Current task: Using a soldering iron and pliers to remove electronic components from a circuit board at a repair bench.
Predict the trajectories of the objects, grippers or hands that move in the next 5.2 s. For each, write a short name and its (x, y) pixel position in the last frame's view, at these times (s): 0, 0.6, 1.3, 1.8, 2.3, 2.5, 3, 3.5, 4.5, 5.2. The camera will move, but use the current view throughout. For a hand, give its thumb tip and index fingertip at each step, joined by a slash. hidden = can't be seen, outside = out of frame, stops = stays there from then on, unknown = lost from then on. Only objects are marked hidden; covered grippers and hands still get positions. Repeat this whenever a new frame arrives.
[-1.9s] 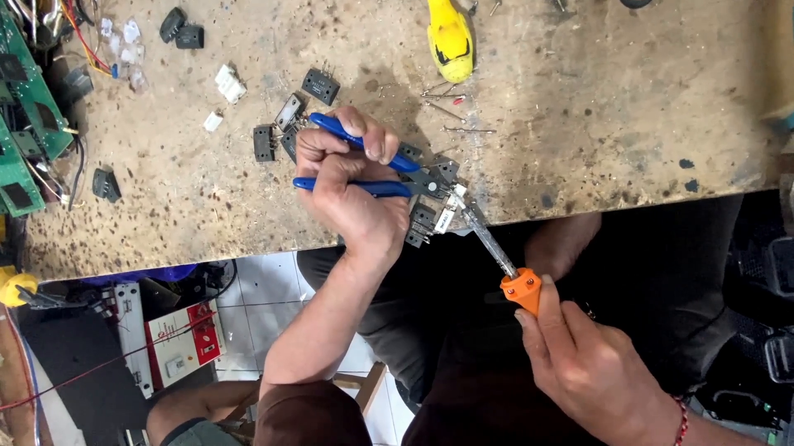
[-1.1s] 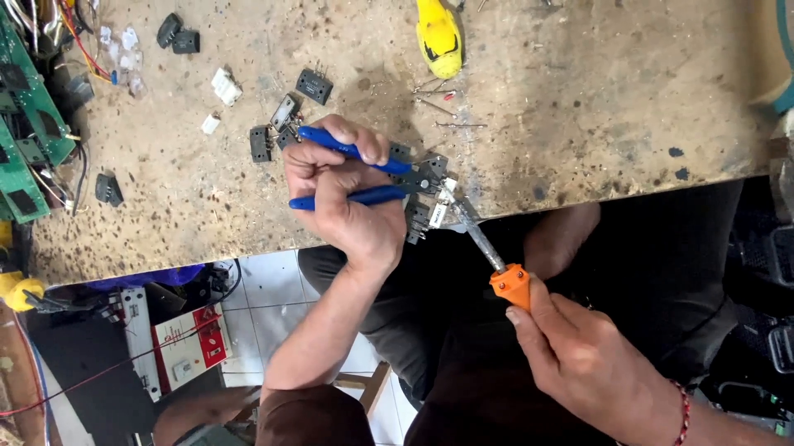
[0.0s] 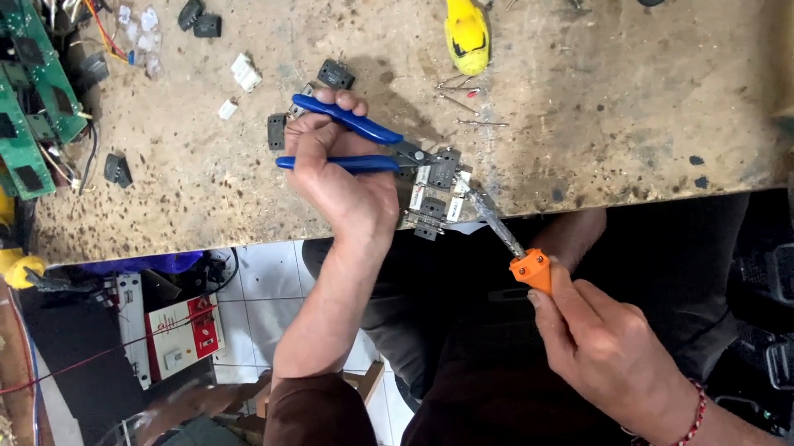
blue-handled cutting pliers: (377, 146) (387, 183) (391, 171) (390, 163) (394, 164) (399, 163) (406, 160) (409, 159) (409, 168) (426, 142)
orange-handled soldering iron: (527, 263) (550, 276) (582, 263) (581, 253) (576, 250) (575, 247) (572, 249) (578, 238) (575, 234) (587, 228)
left hand: (339, 132)/(327, 120) (366, 183)/(362, 180) (385, 156)/(368, 163) (380, 140)/(371, 148) (381, 138)/(370, 149) (383, 139)/(373, 144) (391, 151)/(373, 145) (394, 153)/(376, 144) (413, 164)/(402, 175) (428, 138)/(421, 150)
right hand: (536, 302)/(546, 261) (565, 308)/(579, 275) (602, 284)/(605, 250) (594, 272)/(606, 242) (589, 262)/(598, 242) (591, 254)/(595, 241) (591, 255)/(591, 236) (618, 233)/(601, 228) (620, 237)/(597, 218) (621, 228)/(605, 209)

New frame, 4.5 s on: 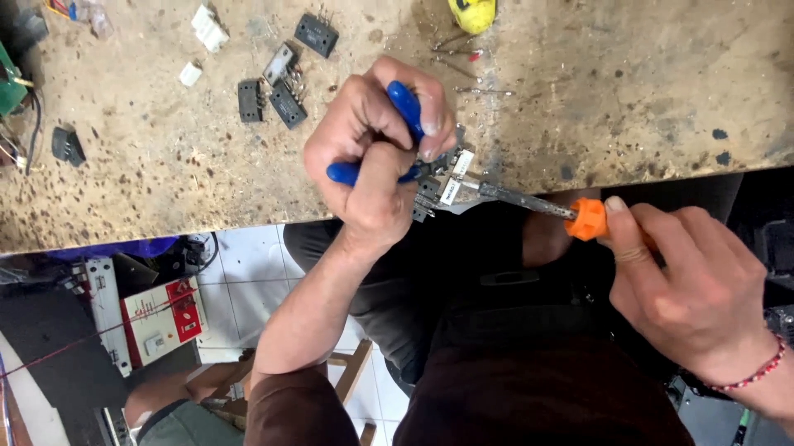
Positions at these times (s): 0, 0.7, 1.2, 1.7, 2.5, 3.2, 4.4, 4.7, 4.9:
blue-handled cutting pliers: (407, 142) (428, 111) (435, 111) (444, 110) (420, 113) (376, 108) (358, 156) (370, 162) (388, 164)
orange-handled soldering iron: (582, 217) (594, 210) (594, 211) (595, 209) (577, 222) (580, 220) (570, 250) (570, 246) (579, 238)
soldered cluster of black transistors and white resistors: (438, 178) (438, 178) (438, 178) (438, 178) (438, 178) (439, 147) (433, 144) (433, 144) (436, 137)
left hand: (411, 138)/(400, 151) (430, 106)/(423, 121) (436, 116)/(426, 128) (441, 112)/(433, 128) (404, 103)/(382, 96) (343, 98)/(317, 95) (341, 158)/(346, 151) (346, 173)/(353, 157) (367, 176)/(371, 157)
right hand: (630, 219)/(608, 200) (630, 210)/(616, 189) (628, 231)/(621, 194) (638, 211)/(619, 192) (611, 243)/(605, 207) (604, 244)/(606, 212) (588, 266)/(592, 231) (591, 266)/(594, 229) (596, 263)/(603, 225)

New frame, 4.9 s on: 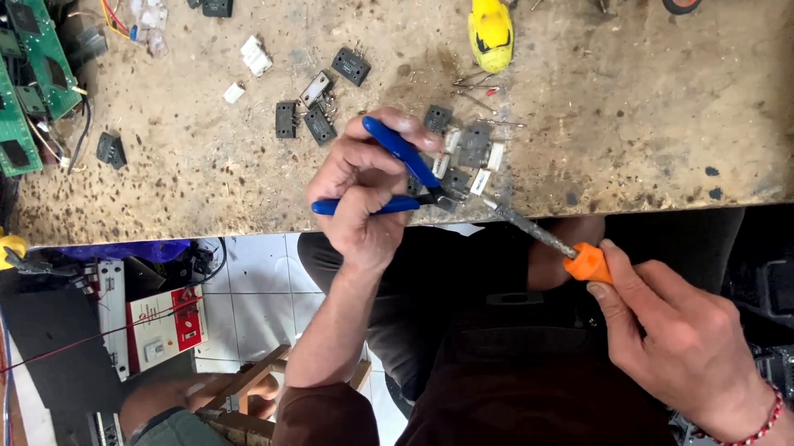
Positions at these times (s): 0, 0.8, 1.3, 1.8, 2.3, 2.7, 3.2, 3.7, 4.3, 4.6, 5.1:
blue-handled cutting pliers: (412, 178) (438, 148) (439, 145) (433, 148) (424, 149) (421, 169) (429, 169) (434, 169) (439, 171) (441, 170) (439, 161)
orange-handled soldering iron: (583, 259) (604, 239) (606, 236) (604, 241) (603, 242) (583, 258) (564, 268) (567, 270) (559, 270) (553, 271) (559, 267)
soldered cluster of black transistors and white resistors: (457, 157) (468, 148) (477, 145) (465, 147) stops
left hand: (392, 189)/(399, 172) (421, 148)/(426, 137) (432, 142)/(424, 141) (424, 141)/(414, 145) (416, 143)/(400, 146) (406, 169)/(388, 174) (413, 169)/(395, 172) (411, 171)/(395, 172) (419, 175)/(401, 176) (424, 176)/(403, 175) (416, 163)/(400, 156)
right hand: (599, 283)/(605, 247) (620, 266)/(629, 226) (623, 260)/(633, 221) (624, 260)/(631, 223) (615, 264)/(629, 223) (600, 298)/(610, 246) (589, 292)/(592, 264) (577, 305)/(595, 261) (564, 308)/(584, 264) (558, 307)/(579, 266) (567, 299)/(587, 261)

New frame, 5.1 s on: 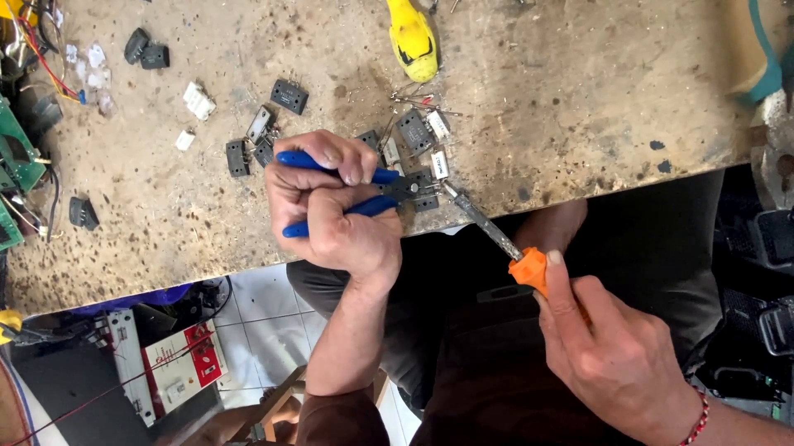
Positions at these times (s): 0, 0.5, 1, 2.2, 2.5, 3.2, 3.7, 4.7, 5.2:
blue-handled cutting pliers: (372, 187) (375, 168) (376, 174) (386, 221) (378, 190) (385, 201) (376, 200) (370, 165) (359, 164)
orange-handled soldering iron: (526, 265) (530, 261) (532, 258) (531, 258) (535, 249) (530, 254) (546, 243) (565, 211) (562, 219)
soldered cluster of black transistors and white resistors: (403, 162) (403, 162) (403, 162) (408, 171) (417, 169) (409, 172) (409, 178) (407, 170) (391, 172)
left hand: (350, 192)/(330, 190) (355, 154)/(334, 155) (355, 152)/(343, 168) (384, 218)/(377, 241) (377, 180)/(364, 196) (372, 203)/(358, 219) (372, 189)/(359, 206) (372, 156)/(358, 171) (347, 154)/(317, 155)
right hand: (540, 296)/(549, 256) (548, 291)/(554, 251) (549, 292)/(555, 247) (549, 301)/(554, 248) (563, 293)/(559, 240) (544, 290)/(553, 244) (573, 286)/(570, 230) (600, 238)/(591, 184) (591, 256)/(586, 200)

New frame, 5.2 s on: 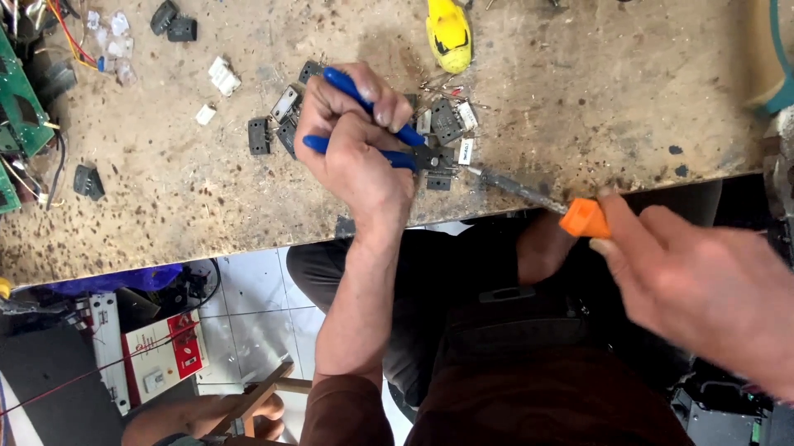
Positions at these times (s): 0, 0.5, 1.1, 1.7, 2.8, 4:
blue-handled cutting pliers: (395, 141) (399, 177) (409, 243) (391, 200) (380, 180) (389, 164)
orange-handled soldering iron: (578, 216) (567, 227) (554, 235) (547, 230) (574, 233) (567, 237)
soldered cluster of black transistors and white resistors: (432, 146) (432, 146) (416, 159) (409, 166) (413, 163) (418, 164)
left hand: (382, 131)/(356, 128) (390, 172)/(374, 175) (426, 221)/(407, 260) (379, 210)/(364, 216) (356, 172)/(338, 175) (372, 136)/(355, 146)
right hand: (604, 252)/(603, 198) (589, 271)/(594, 208) (564, 271)/(583, 218) (557, 266)/(572, 213) (587, 249)/(595, 212) (579, 251)/(586, 219)

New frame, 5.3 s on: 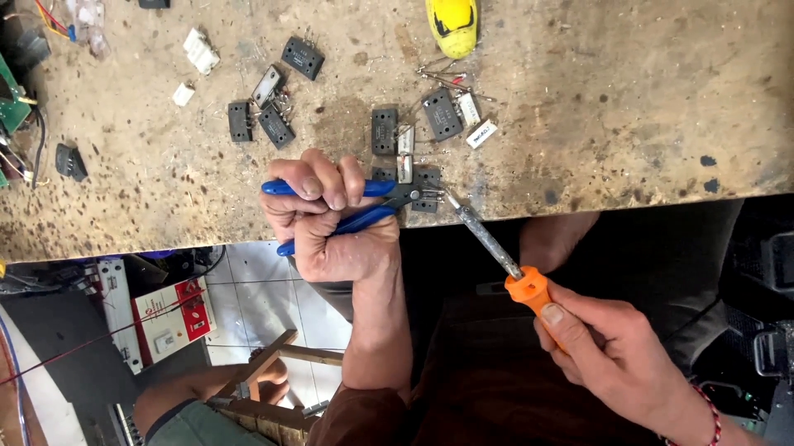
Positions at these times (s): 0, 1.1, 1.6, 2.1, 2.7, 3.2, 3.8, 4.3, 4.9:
blue-handled cutting pliers: (368, 201) (368, 196) (373, 178) (386, 201) (362, 208) (364, 210) (364, 209) (364, 208) (372, 215)
orange-handled soldering iron: (524, 282) (526, 271) (547, 265) (544, 266) (532, 277) (535, 276) (530, 283) (529, 279) (536, 275)
left hand: (331, 209)/(308, 212) (338, 206)/(312, 215) (337, 198)/(333, 177) (364, 216)/(355, 212) (320, 216)/(307, 211) (323, 217)/(311, 216) (325, 220)/(315, 223) (326, 216)/(312, 221) (331, 222)/(324, 235)
right hand: (551, 316)/(516, 299) (548, 301)/(534, 315) (565, 301)/(551, 284) (563, 303)/(547, 257) (551, 313)/(545, 273) (549, 309)/(547, 263) (541, 314)/(546, 268) (536, 303)/(551, 263) (550, 310)/(544, 268)

